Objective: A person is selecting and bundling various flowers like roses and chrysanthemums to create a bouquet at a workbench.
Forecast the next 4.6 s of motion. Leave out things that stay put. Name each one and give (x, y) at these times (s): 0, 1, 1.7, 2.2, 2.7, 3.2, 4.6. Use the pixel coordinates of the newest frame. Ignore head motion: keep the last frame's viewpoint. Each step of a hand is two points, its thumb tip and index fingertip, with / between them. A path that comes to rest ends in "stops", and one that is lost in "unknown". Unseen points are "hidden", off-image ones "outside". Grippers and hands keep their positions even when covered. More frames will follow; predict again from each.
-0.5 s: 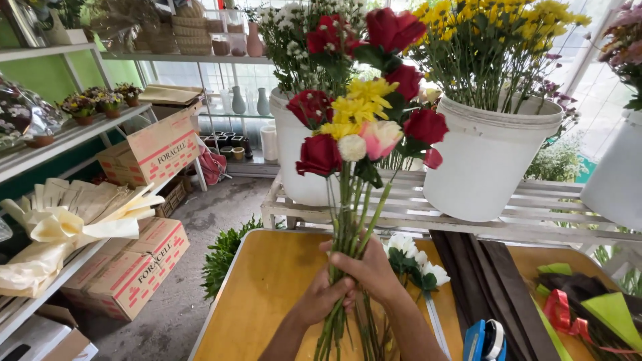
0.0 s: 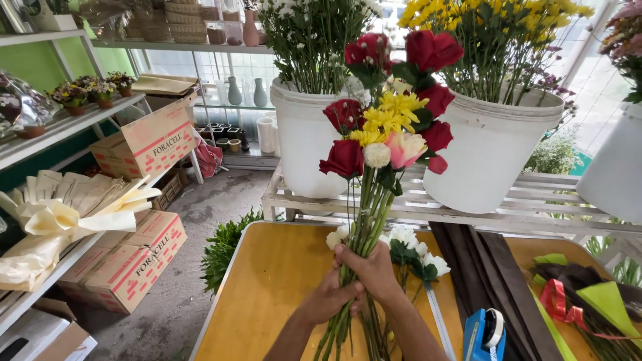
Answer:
bouquet of red roses and yellow chrysanthemums: (379, 170) (404, 181) (402, 174) (402, 173) (401, 174) (409, 177) (423, 169)
left hand: (364, 286)/(361, 259) (368, 287)/(369, 293) (373, 287)/(372, 288) (372, 289)/(371, 294) (372, 291)/(375, 294) (378, 306)/(379, 297) (392, 292)/(390, 291)
right hand: (335, 247)/(338, 262) (348, 251)/(351, 251) (380, 251)/(357, 239) (394, 251)/(367, 248) (390, 257)/(375, 246) (393, 259)/(383, 253) (408, 258)/(394, 242)

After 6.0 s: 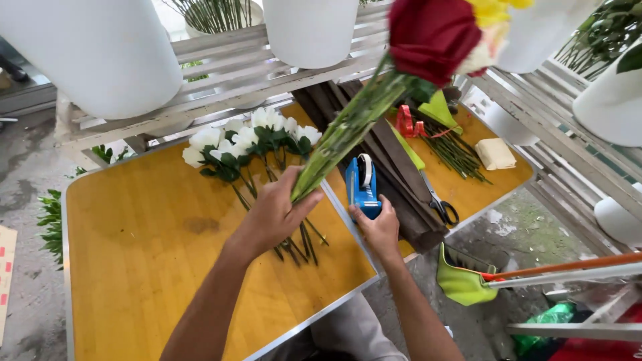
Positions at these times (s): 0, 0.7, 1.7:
bouquet of red roses and yellow chrysanthemums: (386, 90) (308, 97) (291, 87)
left hand: (321, 195)/(311, 182) (281, 206)/(273, 206) (273, 193)/(264, 198)
right hand: (346, 205)/(380, 195) (367, 179)/(368, 186) (378, 192)/(372, 197)

